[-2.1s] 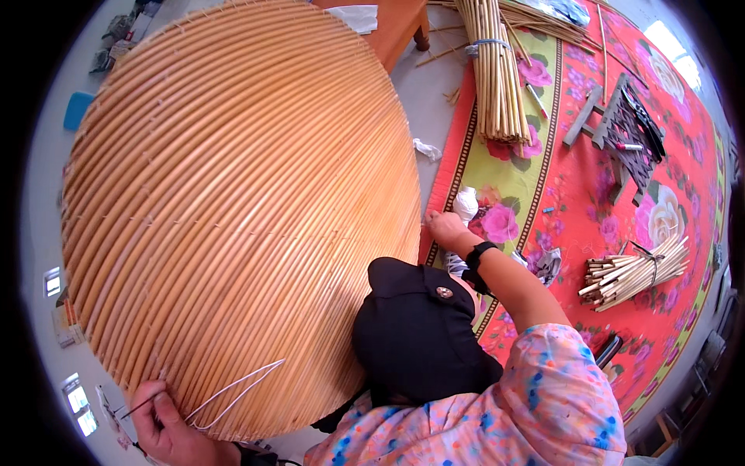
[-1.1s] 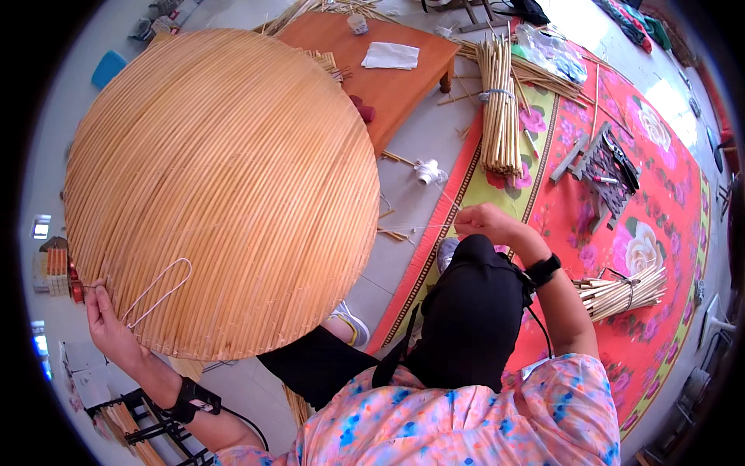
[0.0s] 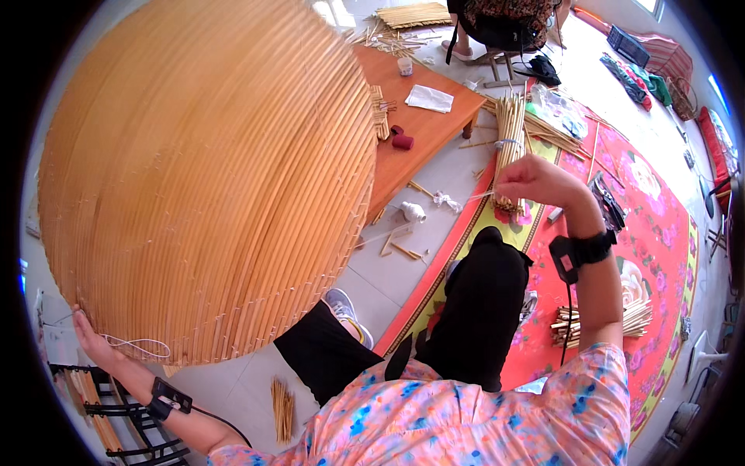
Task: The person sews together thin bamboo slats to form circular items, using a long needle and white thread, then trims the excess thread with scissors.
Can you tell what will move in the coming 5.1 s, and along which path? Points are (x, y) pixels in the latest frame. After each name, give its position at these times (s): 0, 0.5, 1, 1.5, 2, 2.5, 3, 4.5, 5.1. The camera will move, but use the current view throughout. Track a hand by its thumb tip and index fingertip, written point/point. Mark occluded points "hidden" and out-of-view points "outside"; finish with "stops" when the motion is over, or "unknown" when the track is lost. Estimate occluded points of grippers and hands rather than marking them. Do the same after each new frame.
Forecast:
large round bamboo-slat lid: (207, 181) (242, 206) (264, 218) (262, 224) (390, 178) (411, 168) (401, 215) stops
long metal needle: (64, 317) (109, 259) (113, 230) hidden hidden hidden (261, 192) hidden hidden
length of white thread: (137, 345) (183, 338) (192, 326) (201, 329) (451, 281) (439, 292) (329, 233) (470, 318) (416, 334)
white thread spool: (412, 212) (417, 218) (437, 235) (456, 251) (436, 260) stops
left hand: (77, 314)/(78, 303) (116, 267)/(118, 258) (125, 243)/(128, 236) (151, 246)/(151, 238) (343, 242)/(345, 225) (381, 209)/(378, 199) (271, 212)/(280, 217) (304, 181)/(307, 155) (298, 185)/(287, 155)
right hand: (500, 193)/(501, 198) (463, 302)/(465, 287) (511, 157)/(512, 152) (622, 136)/(630, 129) (590, 128)/(596, 123) (605, 112)/(604, 100) (598, 137)/(595, 126) (613, 277)/(614, 265) (561, 296)/(560, 297)

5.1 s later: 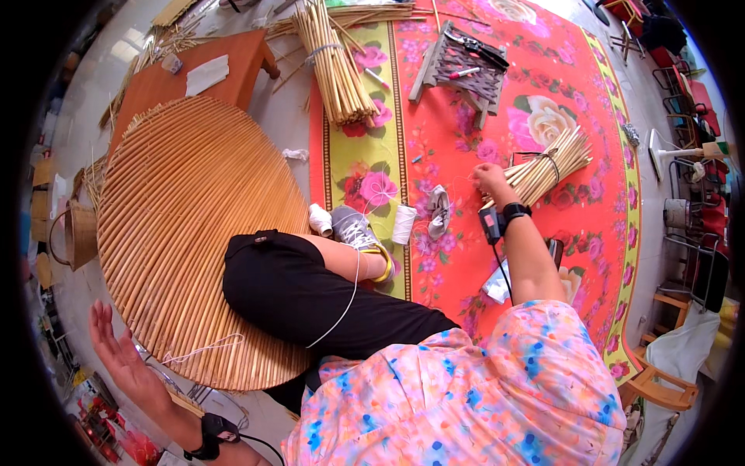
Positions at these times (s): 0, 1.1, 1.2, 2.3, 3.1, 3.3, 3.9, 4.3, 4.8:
green-handled scissors: hidden hidden hidden (359, 408) (377, 388) (377, 388) (251, 423) (237, 440) (319, 388)
length of white thread: (352, 297) (351, 293) (353, 289) (316, 179) (321, 139) (335, 165) (380, 259) (356, 271) (354, 264)
left hand: (113, 331)/(95, 306) (135, 400)/(113, 385) (140, 394)/(119, 380) (358, 426)/(352, 425) (381, 387)/(385, 390) (381, 388)/(383, 386) (262, 424)/(255, 412) (287, 454)/(271, 442) (338, 446)/(343, 407)
right hand: (473, 170)/(472, 171) (361, 254)/(350, 241) (366, 253)/(360, 245) (409, 194)/(409, 191) (413, 166)/(414, 163) (419, 184)/(417, 178) (381, 257)/(373, 246) (369, 294)/(369, 285) (334, 291)/(344, 290)

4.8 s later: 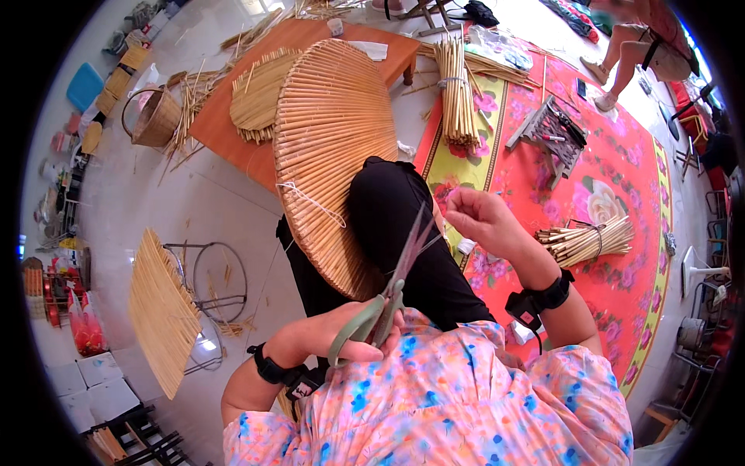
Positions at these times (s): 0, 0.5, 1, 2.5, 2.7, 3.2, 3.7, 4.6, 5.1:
large round bamboo-slat lid: (332, 161) (332, 161) (332, 161) (332, 161) (332, 161) (332, 161) (332, 161) (376, 156) (397, 154)
green-handled scissors: (388, 297) (393, 292) (333, 291) (388, 258) (268, 242) (278, 348) (345, 370) (323, 370) (297, 369)
length of white thread: (428, 242) (441, 221) (451, 253) (428, 209) (412, 247) (461, 244) (461, 244) (461, 244) (352, 182)
left hand: (381, 359)/(399, 326) (382, 349)/(403, 324) (331, 347)/(346, 320) (358, 347)/(413, 299) (266, 352)/(299, 285) (289, 350)/(286, 348) (354, 378)/(348, 379) (284, 289)/(279, 268) (388, 243)/(385, 227)
right hand: (447, 214)/(453, 219) (443, 207)/(438, 198) (481, 250)/(484, 249) (413, 220)/(410, 243) (406, 235)/(418, 249) (589, 193)/(592, 176) (391, 169)/(392, 137) (346, 107)/(370, 67) (392, 102)/(416, 71)

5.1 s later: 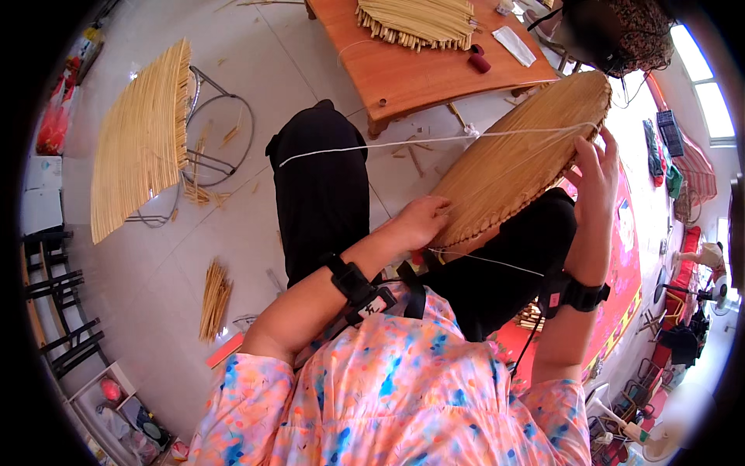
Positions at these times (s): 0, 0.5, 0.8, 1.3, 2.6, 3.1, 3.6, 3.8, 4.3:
large round bamboo-slat lid: (520, 161) (520, 165) (518, 164) (515, 155) (507, 148) (498, 144) stops
length of white thread: (436, 140) (484, 170) (477, 156) (330, 76) (508, 170) (487, 155) (459, 162) (452, 166) (486, 161)
left hand: (442, 218)/(444, 202) (446, 195)/(450, 197) (375, 190)/(395, 156) unknown
right hand: (578, 137)/(594, 127) (570, 153)/(588, 138) (567, 155)/(586, 139) (540, 164)/(564, 142) (506, 191)/(542, 155) (486, 187)/(527, 147) (476, 185)/(520, 145) (496, 171)/(540, 130) (576, 184)/(575, 197)

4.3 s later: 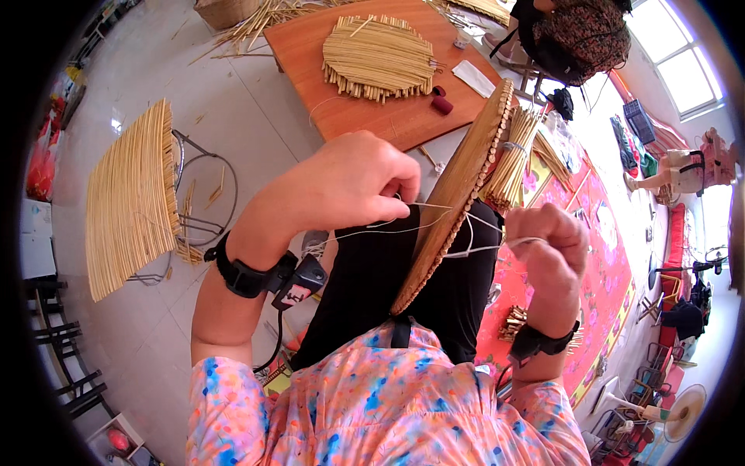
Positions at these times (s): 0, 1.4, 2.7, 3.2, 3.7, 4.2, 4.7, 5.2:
long metal needle: hidden (533, 230) (539, 211) (520, 214) (536, 203) (547, 206) (546, 209) (505, 210)
length of white thread: (448, 216) (306, 179) (359, 205) (359, 204) (351, 206) (367, 213) (459, 214) (432, 206)
left hand: (404, 212)/(400, 200) (165, 159)/(165, 166) (178, 205)/(178, 211) (174, 203)/(174, 209) (168, 216)/(168, 222) (199, 225)/(194, 217) (421, 209)/(431, 186) (390, 206)/(388, 203)
right hand: (522, 237)/(524, 246) (589, 194)/(579, 202) (525, 214)/(513, 209) (517, 213)/(496, 206) (534, 203)/(516, 196) (550, 202)/(528, 197) (554, 205)/(533, 198) (520, 196)/(502, 192)

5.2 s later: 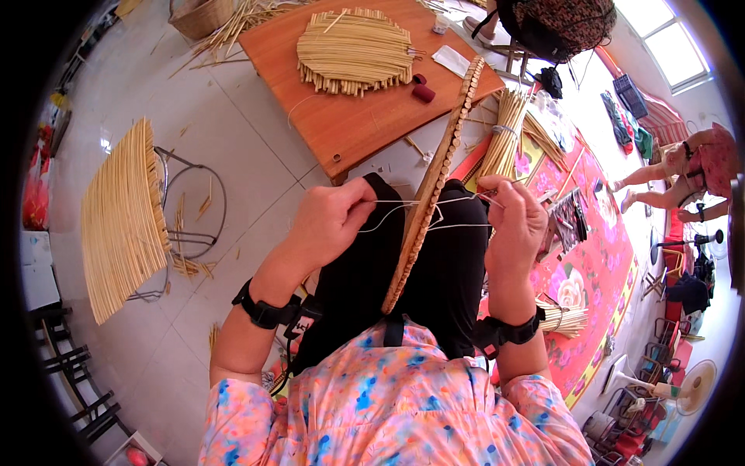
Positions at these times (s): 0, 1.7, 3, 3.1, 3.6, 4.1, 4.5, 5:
long metal needle: (491, 200) (529, 259) hidden hidden hidden (565, 221) (571, 212) (566, 224)
length of white thread: (413, 203) (430, 207) (408, 202) (413, 203) (424, 203) (418, 201) (319, 203) (288, 206)
left hand: (371, 205)/(369, 202) (349, 200)/(348, 197) (325, 198)/(321, 197) (330, 197)/(327, 195) (319, 188)/(316, 185) (297, 196)/(295, 194) (220, 216)/(217, 216) (175, 224)/(174, 223)
right hand: (507, 185)/(487, 182) (516, 266)/(510, 261) (487, 229)/(490, 224) (498, 230)/(501, 225) (524, 225)/(528, 218) (556, 221)/(562, 216) (590, 223)/(592, 218) (589, 244)/(581, 226)

